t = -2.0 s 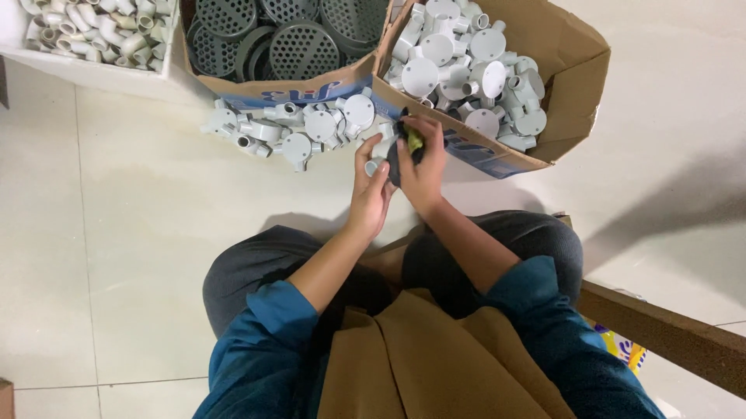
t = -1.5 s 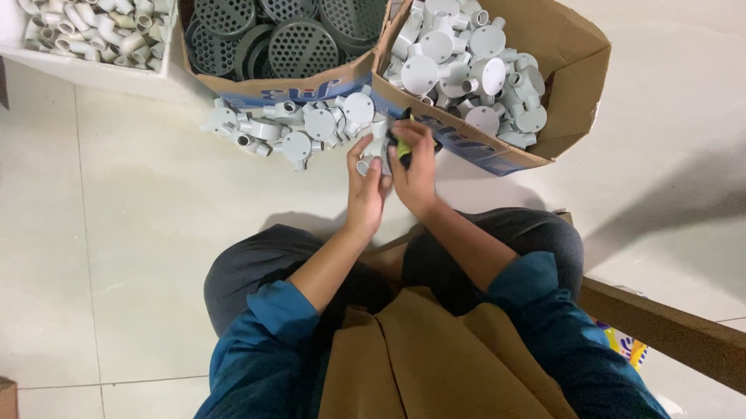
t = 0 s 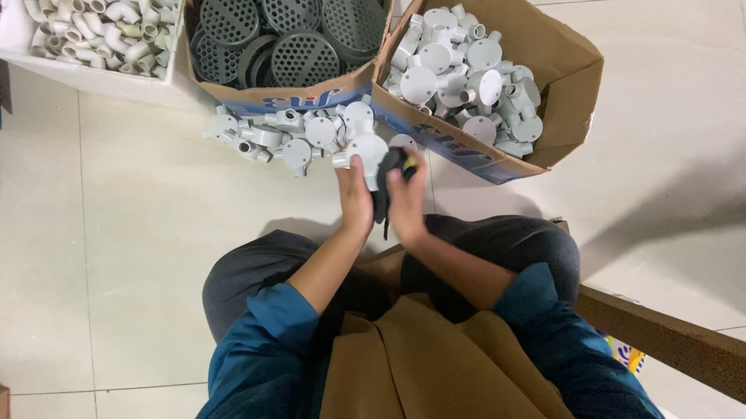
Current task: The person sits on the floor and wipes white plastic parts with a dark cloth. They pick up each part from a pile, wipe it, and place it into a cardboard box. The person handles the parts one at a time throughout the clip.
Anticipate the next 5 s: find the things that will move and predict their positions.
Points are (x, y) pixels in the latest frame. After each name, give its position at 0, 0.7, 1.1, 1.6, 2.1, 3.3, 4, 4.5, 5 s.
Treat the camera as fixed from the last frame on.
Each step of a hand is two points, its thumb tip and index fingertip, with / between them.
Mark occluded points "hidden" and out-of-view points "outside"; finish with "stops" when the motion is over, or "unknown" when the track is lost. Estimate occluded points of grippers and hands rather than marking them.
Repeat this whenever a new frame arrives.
dark cloth: (389, 180) (420, 162) (418, 173) (421, 166) (417, 175) (442, 136) (420, 155) (402, 164) (403, 187)
white round plastic junction box: (366, 157) (394, 176) (374, 165) (375, 188) (387, 186) (486, 63) (459, 89) stops
white round plastic junction box: hidden hidden hidden hidden hidden (384, 162) (366, 159) (359, 153) (377, 179)
left hand: (357, 161)/(343, 148) (394, 164)/(388, 164) (373, 154)/(372, 144) (374, 176)/(376, 176) (401, 200)/(388, 174) (384, 197)/(382, 171) (382, 180)/(352, 155) (361, 169)/(351, 123) (384, 166)/(377, 160)
right hand: (395, 169)/(409, 148) (414, 137)/(418, 112) (416, 137)/(410, 121) (414, 153)/(409, 127) (389, 155)/(390, 142) (479, 96)/(463, 88) (413, 151)/(433, 117) (420, 141)/(416, 116) (385, 154)/(409, 139)

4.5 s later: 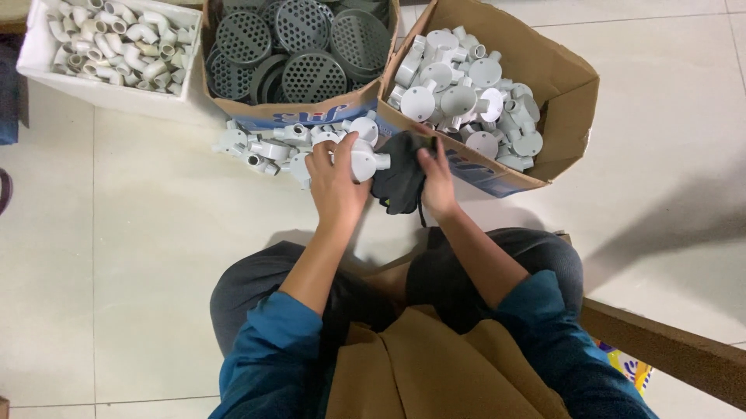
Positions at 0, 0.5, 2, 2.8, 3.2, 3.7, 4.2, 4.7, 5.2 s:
dark cloth: (402, 172) (403, 196) (411, 185) (413, 178) (397, 176) (395, 196) (424, 169) (413, 173) (414, 180)
white round plastic junction box: (360, 162) (378, 188) (385, 166) (373, 164) (375, 158) (370, 171) (397, 187) (392, 177) (393, 183)
left hand: (362, 177)/(353, 133) (385, 175)/(378, 170) (384, 166)/(375, 147) (375, 157)/(371, 148) (382, 165)/(363, 150) (345, 158)/(346, 144) (422, 200)/(400, 163) (387, 177)/(391, 173) (390, 166)/(386, 173)
right hand: (419, 150)/(415, 127) (386, 164)/(409, 150) (407, 146)/(414, 135) (417, 164)/(436, 138) (375, 192)/(385, 152) (401, 150)/(399, 131) (413, 143)/(441, 134) (421, 146)/(444, 133) (428, 144)/(414, 138)

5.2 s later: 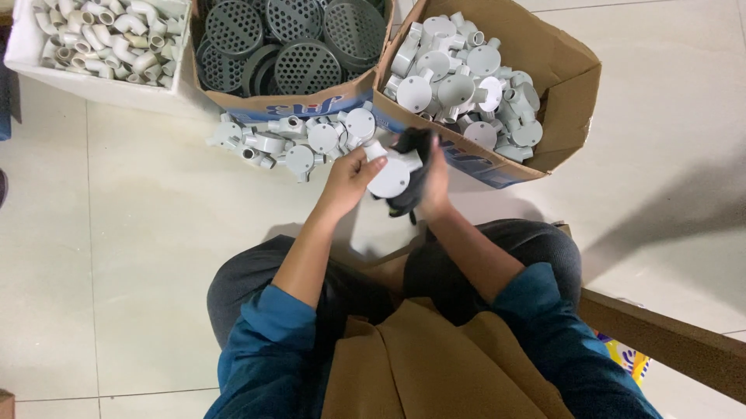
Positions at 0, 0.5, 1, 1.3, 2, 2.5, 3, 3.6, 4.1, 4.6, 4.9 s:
dark cloth: (411, 172) (399, 201) (400, 221) (377, 224) (440, 141) (412, 166) (411, 152) (402, 186) (393, 193) (410, 165) (413, 192)
white round plastic junction box: (389, 176) (369, 186) (395, 198) (362, 166) (466, 61) (476, 47) stops
white round plastic junction box: (323, 137) (323, 137) (323, 137) (323, 137) (321, 139) (335, 150) (376, 155) (377, 160) (366, 149) (376, 170) (381, 179)
left hand: (387, 158)/(383, 165) (374, 169)/(366, 158) (384, 168)/(367, 146) (349, 140)/(355, 143) (340, 164)/(325, 131) (354, 165)/(319, 142) (389, 186)/(372, 127) (376, 156)/(369, 137) (353, 142)/(356, 129) (382, 169)/(372, 143) (388, 195)/(391, 162)
right hand: (426, 136)/(412, 130) (364, 152)/(386, 147) (394, 165)/(385, 146) (353, 203)/(369, 167) (483, 100)/(461, 90) (426, 144)/(415, 134) (412, 139)/(411, 106) (401, 147)/(408, 137) (395, 153)/(400, 134) (405, 155)/(401, 123) (399, 155)/(396, 144)

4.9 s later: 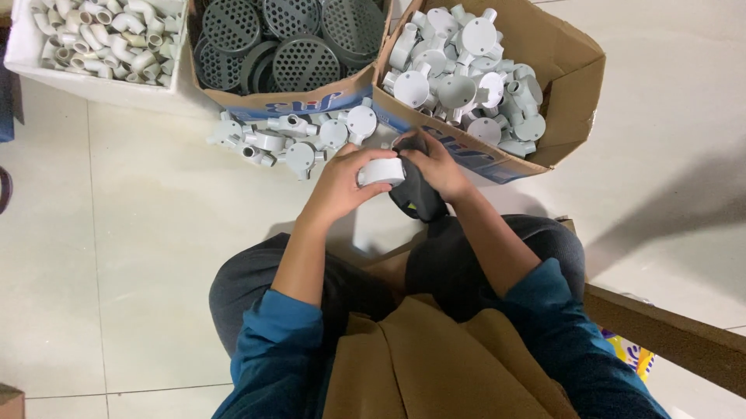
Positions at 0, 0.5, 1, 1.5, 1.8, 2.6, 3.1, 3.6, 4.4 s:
dark cloth: (415, 186) (423, 158) (401, 154) (403, 165) (420, 142) (401, 155) (407, 159) (398, 167) (420, 162)
white round plastic junction box: (381, 172) (373, 150) (375, 161) (369, 152) (352, 149) (379, 163) (385, 169) (370, 158) (380, 152)
left hand: (389, 189)/(392, 156) (367, 146)/(355, 128) (381, 154)/(371, 139) (356, 136)/(360, 133) (355, 142)/(349, 135) (365, 143)/(371, 127) (386, 161)/(377, 149) (357, 147)/(346, 154) (369, 171)/(372, 141)
right hand: (400, 148)/(397, 138) (424, 120)/(428, 114) (404, 155)/(392, 135) (414, 159)/(400, 134) (424, 146)/(440, 116) (390, 162)/(406, 125) (402, 149)/(407, 128) (411, 146)/(412, 129) (431, 131)/(426, 122)

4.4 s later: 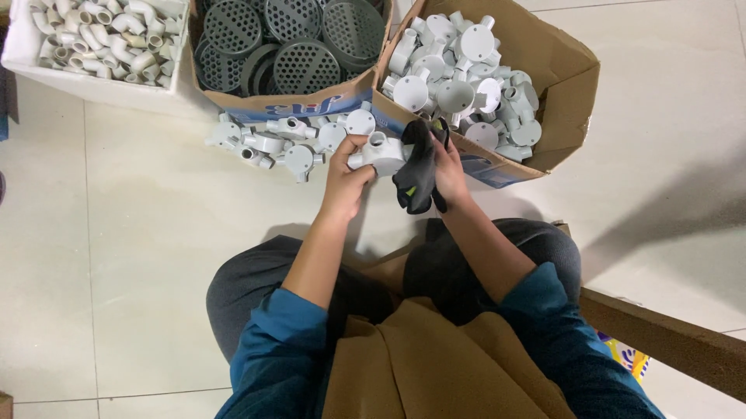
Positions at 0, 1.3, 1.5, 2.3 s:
dark cloth: (420, 166) (399, 165) (423, 150) (390, 169)
white round plastic junction box: (381, 156) (343, 140) (388, 157) (363, 160)
left hand: (369, 174)/(373, 145) (319, 136)/(363, 165) (370, 140)/(394, 176) (333, 141)/(364, 147)
right hand: (431, 136)/(426, 127) (408, 163)/(403, 148) (425, 144)/(432, 124) (366, 185)/(367, 167)

